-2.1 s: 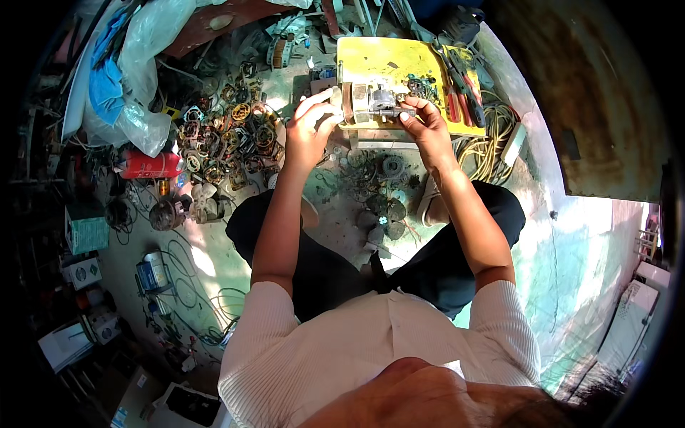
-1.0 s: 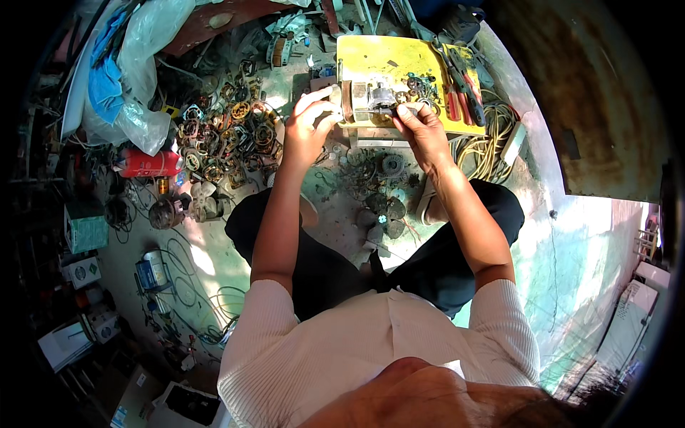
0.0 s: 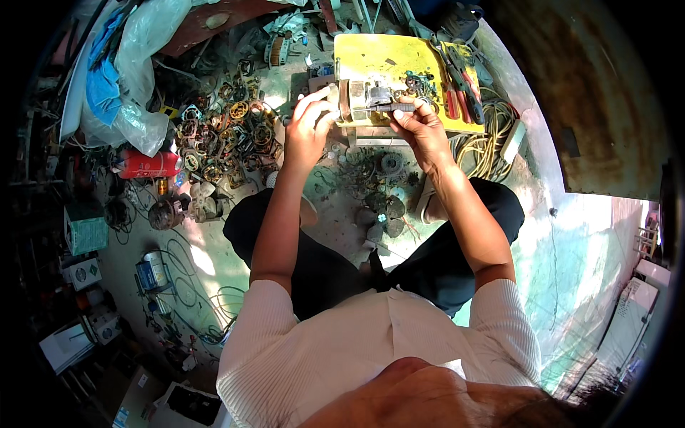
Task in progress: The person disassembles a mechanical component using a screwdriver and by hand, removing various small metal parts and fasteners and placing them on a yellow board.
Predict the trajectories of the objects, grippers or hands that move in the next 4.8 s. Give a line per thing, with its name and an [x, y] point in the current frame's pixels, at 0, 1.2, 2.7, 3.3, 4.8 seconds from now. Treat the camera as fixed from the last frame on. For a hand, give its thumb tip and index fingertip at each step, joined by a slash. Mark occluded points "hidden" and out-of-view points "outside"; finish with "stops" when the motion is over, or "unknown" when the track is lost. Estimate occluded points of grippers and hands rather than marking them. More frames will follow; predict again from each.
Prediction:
black-handled screwdriver: [389, 107] [389, 108] [395, 109] [369, 112] hidden
small metal fastener: hidden hidden hidden [350, 123] [365, 139]
left hand: [334, 114]/[332, 108] [334, 113]/[335, 108] [333, 118]/[329, 110] [350, 132]/[344, 126] [357, 143]/[355, 136]
right hand: [399, 112]/[399, 102] [402, 112]/[401, 98] [420, 104]/[416, 97] [366, 119]/[367, 111] [371, 146]/[375, 146]

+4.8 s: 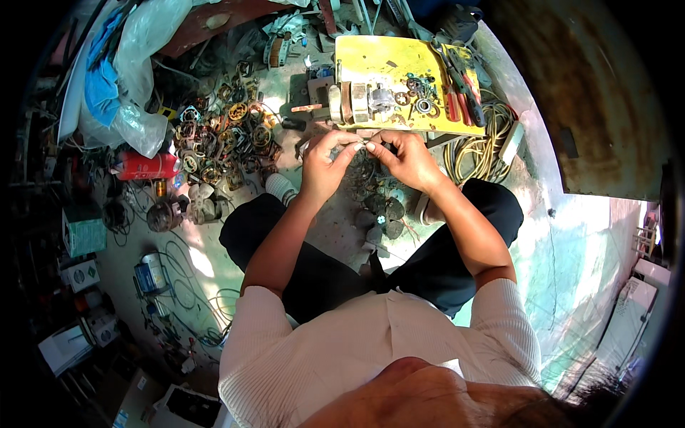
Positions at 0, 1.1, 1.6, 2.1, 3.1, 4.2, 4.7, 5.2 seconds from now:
electric motor assembly: [361, 102] [362, 103] [359, 101] [359, 119] [360, 99] stops
black-handled screwdriver: hidden [416, 97] hidden hidden hidden [391, 86] stops
left hand: [357, 145]/[354, 139] [350, 135]/[335, 87] [347, 126]/[333, 82] [350, 136]/[339, 105] [354, 117]/[332, 79] [355, 115]/[341, 79] [352, 115]/[340, 77] [350, 116]/[337, 77]
right hand: [370, 149]/[374, 148] [407, 107]/[417, 86] [380, 124]/[385, 80] [380, 118]/[388, 94] [389, 94]/[400, 98] [398, 87]/[397, 86] stops

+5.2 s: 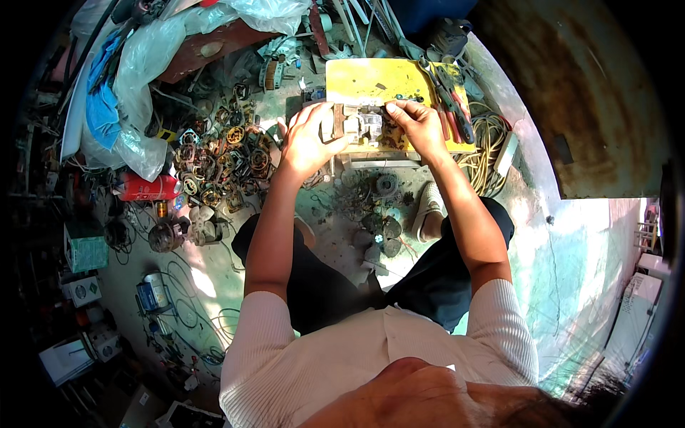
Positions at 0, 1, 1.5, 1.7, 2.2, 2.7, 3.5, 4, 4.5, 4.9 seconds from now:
left hand: [342, 140]/[328, 103] [348, 139]/[329, 101] [351, 141]/[331, 104] [349, 141]/[330, 104] [345, 129]/[329, 101] [330, 108]/[331, 105] stops
right hand: [389, 107]/[387, 108] [397, 102]/[394, 94] [395, 104]/[393, 92] [397, 103]/[395, 93] [395, 102]/[392, 95] [394, 103]/[394, 95] [390, 106]/[391, 96] [387, 107]/[389, 94] stops

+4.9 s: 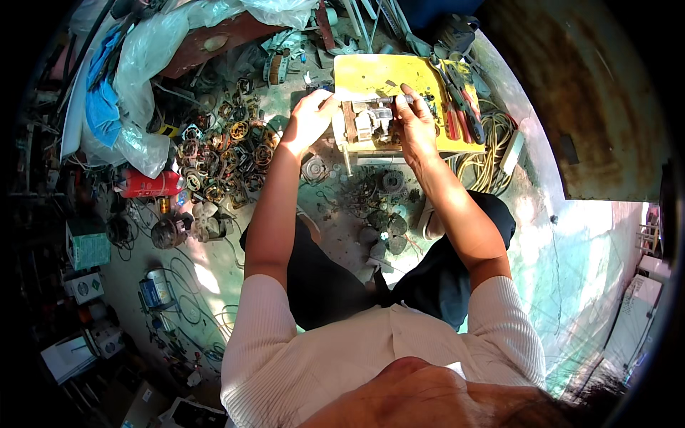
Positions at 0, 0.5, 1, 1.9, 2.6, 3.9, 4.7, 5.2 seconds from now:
black-handled screwdriver: [387, 101] [388, 99] [388, 101] [389, 75] [368, 83] [374, 78] [377, 79] [381, 78]
left hand: [337, 101]/[336, 102] [336, 102]/[337, 101] [337, 106]/[337, 102] [322, 98]/[320, 94] [326, 99]/[324, 94] [339, 94]/[344, 93] [346, 99]/[337, 77] [348, 102]/[334, 77]
right hand: [397, 99]/[401, 87] [398, 102]/[400, 89] [397, 102]/[399, 93] [383, 91]/[374, 86] [359, 105]/[361, 104] [360, 107]/[363, 101] stops

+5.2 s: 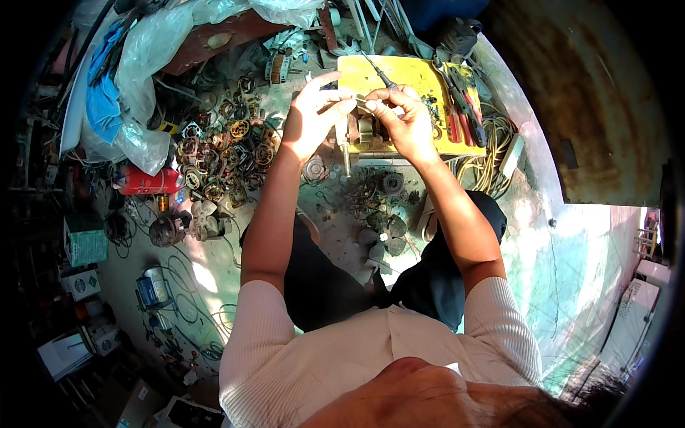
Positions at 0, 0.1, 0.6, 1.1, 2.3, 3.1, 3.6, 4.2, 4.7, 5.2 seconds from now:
black-handled screwdriver: [385, 79] [381, 81] [436, 92] [407, 130] [392, 131] stops
left hand: [352, 103]/[338, 78] [351, 101]/[337, 77] [332, 111]/[325, 89] [337, 148]/[327, 130] [346, 143]/[341, 134] [355, 145]/[341, 134] stops
right hand: [369, 107]/[370, 99] [367, 109]/[368, 101] [431, 113]/[432, 107] [425, 125]/[418, 121] [407, 124]/[400, 134] [402, 130]/[400, 130] [405, 126]/[403, 123] [406, 125]/[401, 128] [405, 127]/[402, 123] [411, 125]/[407, 122]

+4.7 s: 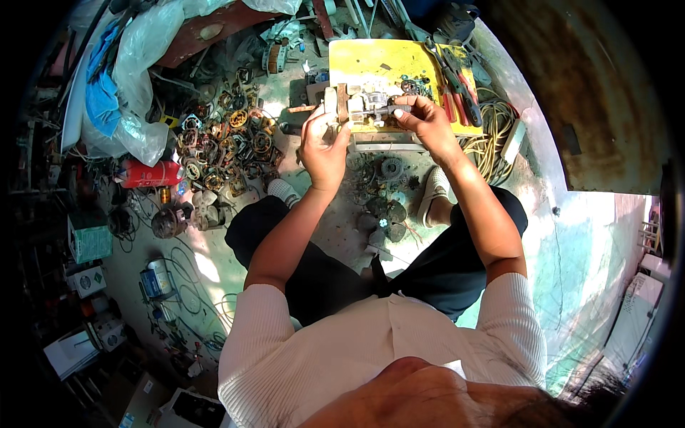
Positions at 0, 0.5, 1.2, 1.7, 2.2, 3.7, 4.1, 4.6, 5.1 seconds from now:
left hand: [347, 126]/[331, 114] [348, 127]/[332, 115] [336, 124]/[329, 114] [331, 121]/[330, 116] [329, 119]/[333, 117] [331, 124]/[334, 120] stops
right hand: [397, 108]/[395, 103] [404, 105]/[400, 103] [401, 108]/[393, 106] [405, 103]/[401, 109] [400, 106]/[400, 111] [405, 103]/[399, 100] [410, 99]/[403, 92] [407, 102]/[399, 91] [403, 103]/[400, 90]

